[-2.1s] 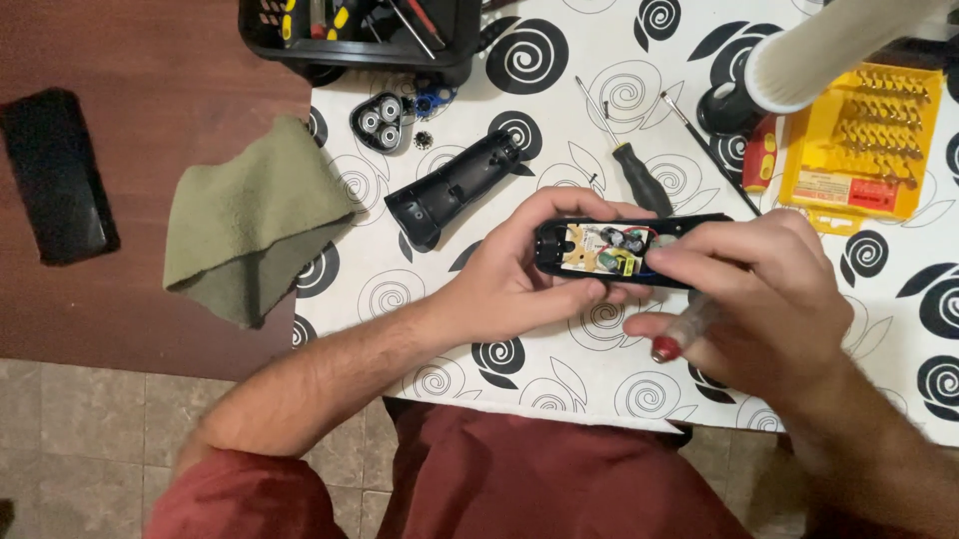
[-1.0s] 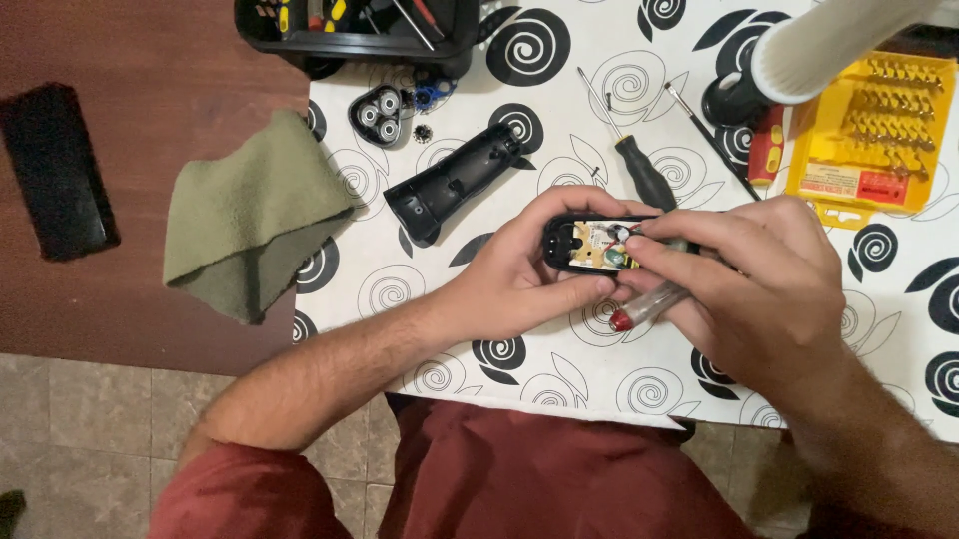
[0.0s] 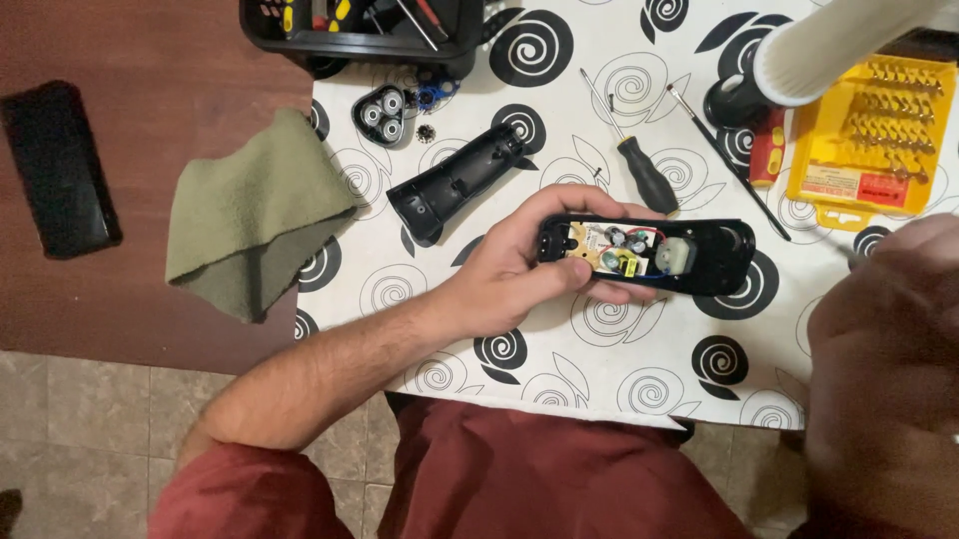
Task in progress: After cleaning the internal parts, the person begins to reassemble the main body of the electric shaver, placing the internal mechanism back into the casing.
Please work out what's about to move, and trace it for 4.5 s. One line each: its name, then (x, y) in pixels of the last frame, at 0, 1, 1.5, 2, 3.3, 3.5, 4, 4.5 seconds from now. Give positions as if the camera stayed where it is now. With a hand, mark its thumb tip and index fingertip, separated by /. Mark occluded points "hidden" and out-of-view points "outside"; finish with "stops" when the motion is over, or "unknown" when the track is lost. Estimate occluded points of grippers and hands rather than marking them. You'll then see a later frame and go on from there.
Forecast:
open black shaver body with circuit board: (644, 252) (643, 251) (643, 248) (635, 237) (619, 215) stops
clear screwdriver with red cap: (877, 269) (735, 322) (711, 333) (736, 338) (764, 266) (755, 259) (757, 266) (749, 266)
left hand: (591, 267)/(622, 221) (593, 267)/(622, 220) (602, 264)/(628, 220) (591, 254)/(622, 209) (561, 232)/(588, 178) stops
right hand: outside (692, 326)/(719, 293) (667, 341)/(683, 302) (705, 346)/(708, 325) (723, 269)/(769, 249) (716, 258)/(756, 243) (711, 260)/(717, 248) (701, 260)/(706, 248)

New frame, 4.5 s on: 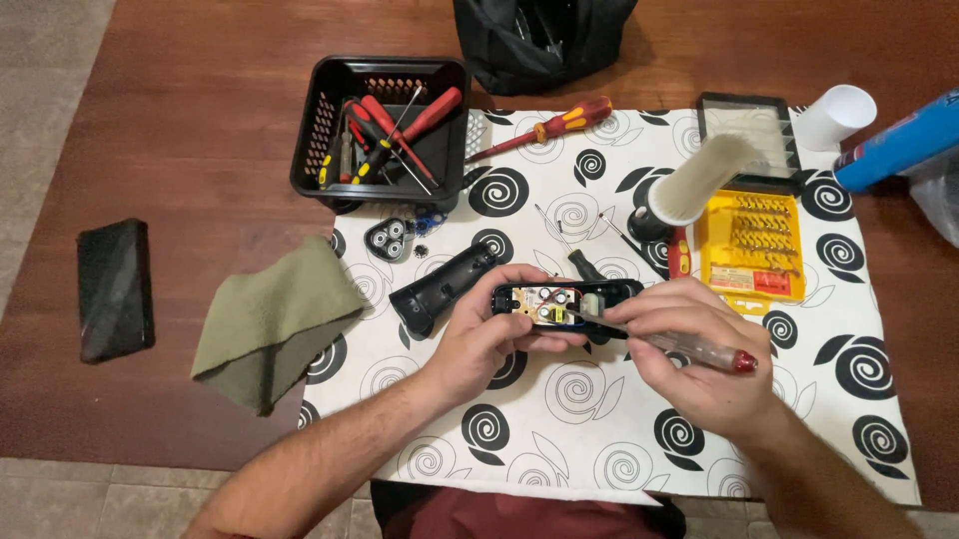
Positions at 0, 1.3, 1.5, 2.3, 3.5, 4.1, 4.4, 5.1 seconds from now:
open black shaver body with circuit board: (568, 305) (558, 283) (558, 282) (556, 288) (548, 279) stops
clear screwdriver with red cap: (664, 338) (660, 340) (660, 340) (693, 336) (728, 335) stops
left hand: (528, 321)/(545, 283) (517, 302)/(528, 265) (518, 305)/(528, 265) (525, 304)/(530, 270) (506, 300)/(518, 258) stops
right hand: (630, 337)/(631, 327) (627, 340)/(641, 328) (625, 340)/(639, 329) (663, 326)/(676, 328) (694, 329)/(733, 318) (696, 327)/(739, 316) (692, 330)/(739, 312) (690, 333)/(740, 316)

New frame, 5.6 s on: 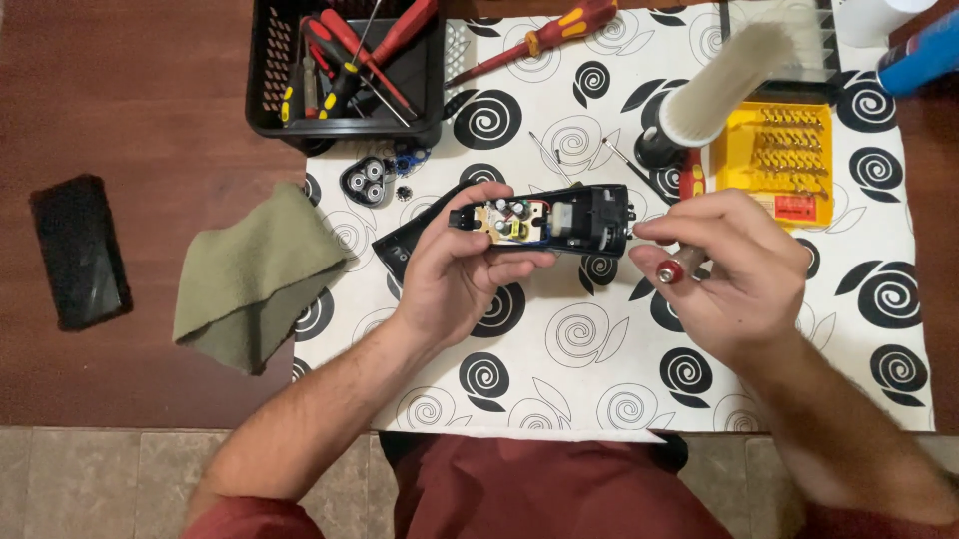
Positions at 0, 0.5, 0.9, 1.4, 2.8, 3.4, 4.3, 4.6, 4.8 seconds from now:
open black shaver body with circuit board: (541, 220) (546, 226) (548, 225) (544, 223) (547, 232) (564, 242) stops
clear screwdriver with red cap: (688, 259) (677, 263) (682, 253) (675, 257) (696, 260) (673, 216) (691, 221) (692, 227) (694, 229)
left hand: (486, 243)/(508, 195) (493, 247)/(514, 200) (494, 247)/(514, 200) (492, 245)/(512, 197) (494, 256)/(511, 204) (515, 262)/(524, 217) stops
right hand: (638, 245)/(648, 227) (636, 241)/(647, 235) (644, 235)/(644, 246) (638, 241)/(643, 234) (636, 249)/(645, 247) (617, 283)/(642, 183) (624, 283)/(641, 190) (628, 283)/(647, 192) (640, 291)/(653, 194)

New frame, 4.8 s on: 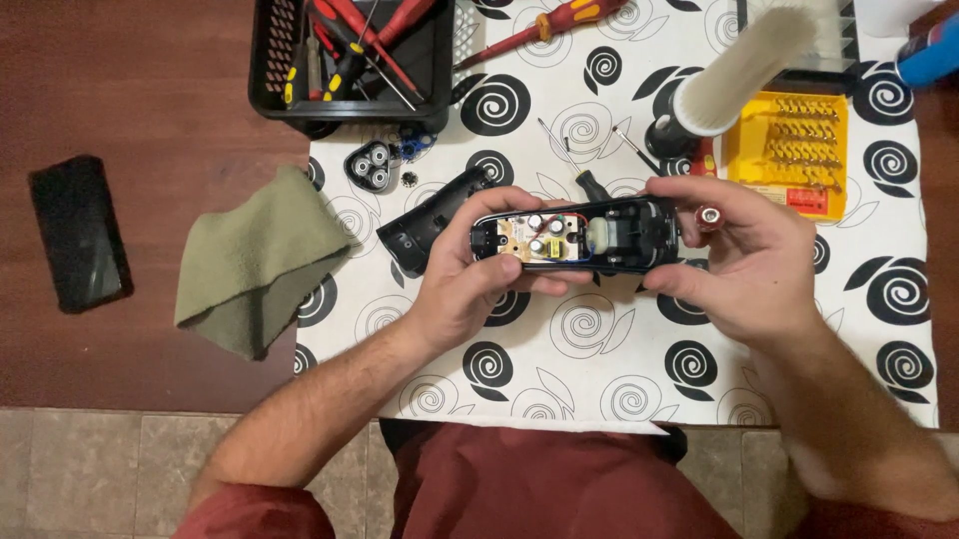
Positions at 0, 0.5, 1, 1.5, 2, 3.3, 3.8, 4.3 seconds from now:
open black shaver body with circuit board: (575, 238) (585, 247) (580, 259) (580, 273) (582, 275) (578, 286) (579, 287) (576, 258)
clear screwdriver with red cap: (706, 223) (713, 230) (719, 241) (729, 256) (738, 262) (652, 287) (658, 298) (703, 259)
left hand: (520, 259)/(536, 208) (524, 266)/(545, 219) (543, 313)/(537, 229) (547, 315)/(538, 243) (551, 312)/(537, 254) (580, 331)/(564, 259) (581, 332)/(565, 260) (555, 299)/(542, 235)
right hand: (648, 285)/(664, 186) (678, 303)/(671, 202) (670, 326)/(666, 212) (660, 353)/(674, 227) (650, 332)/(684, 221) (609, 292)/(614, 253) (614, 297)/(616, 258) (614, 304)/(659, 202)

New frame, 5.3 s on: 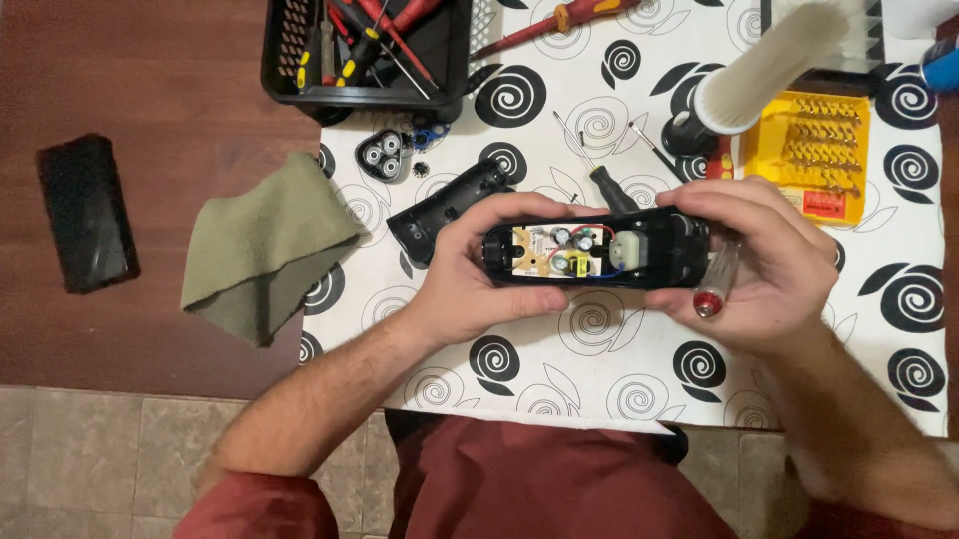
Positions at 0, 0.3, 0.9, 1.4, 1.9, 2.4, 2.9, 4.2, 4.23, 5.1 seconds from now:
open black shaver body with circuit board: (596, 250) (595, 244) (591, 227) (599, 234) (591, 241) (594, 245) (598, 249) (627, 226) (627, 226) (641, 215)
clear screwdriver with red cap: (725, 258) (719, 257) (713, 245) (731, 258) (729, 278) (724, 275) (721, 268) (748, 250) (751, 247) (761, 221)
left hand: (563, 301)/(559, 214) (558, 292)/(554, 203) (548, 257)/(545, 187) (561, 267)/(553, 192) (557, 265)/(555, 206) (559, 272)/(550, 219) (563, 284)/(558, 210) (550, 291)/(535, 220) (550, 292)/(536, 223) (553, 276)/(542, 231)
right hand: (644, 300)/(681, 197) (648, 300)/(674, 199) (623, 288)/(672, 195) (637, 282)/(697, 204) (640, 279)/(696, 239) (649, 290)/(718, 227) (637, 305)/(694, 207) (695, 253)/(702, 159) (696, 250)/(702, 156) (723, 230)/(716, 153)

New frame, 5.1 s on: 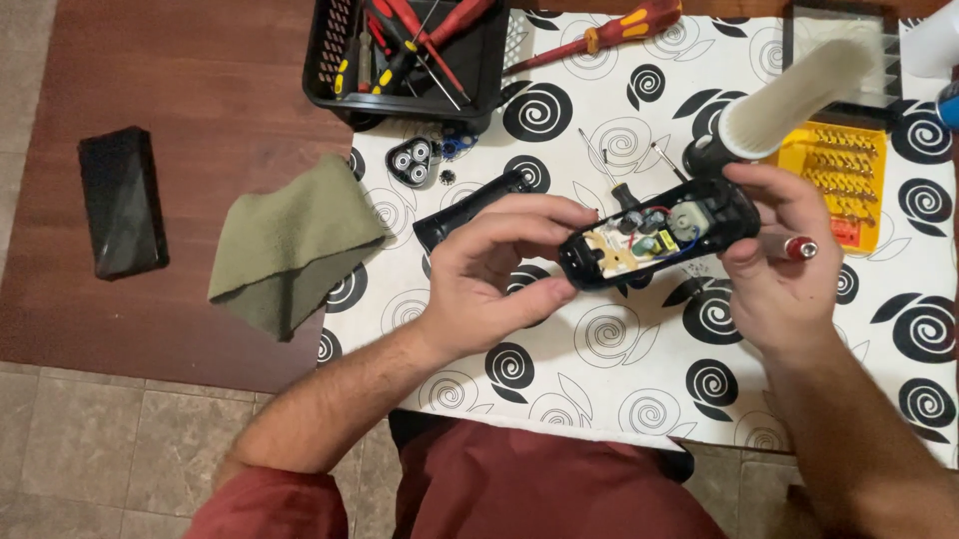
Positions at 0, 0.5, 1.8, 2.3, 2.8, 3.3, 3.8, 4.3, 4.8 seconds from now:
open black shaver body with circuit board: (659, 232) (658, 239) (598, 272) (589, 262) (590, 265) (597, 278) stops
clear screwdriver with red cap: (776, 244) (788, 282) (837, 288) (831, 280) (781, 295) (762, 279) (757, 282) (743, 256) (738, 278)
left hand: (571, 286)/(564, 242) (564, 275)/(549, 215) (598, 312)/(601, 243) (595, 299)/(591, 233) (597, 299)/(595, 235) (598, 314)/(604, 250) stops
right hand: (739, 251)/(733, 176) (724, 296)/(768, 194) (885, 305)/(828, 263) (912, 315)/(895, 268) (766, 310)/(817, 280) (756, 290)/(810, 257) (749, 290)/(787, 257) (723, 268)/(765, 226) (708, 294)/(740, 259)

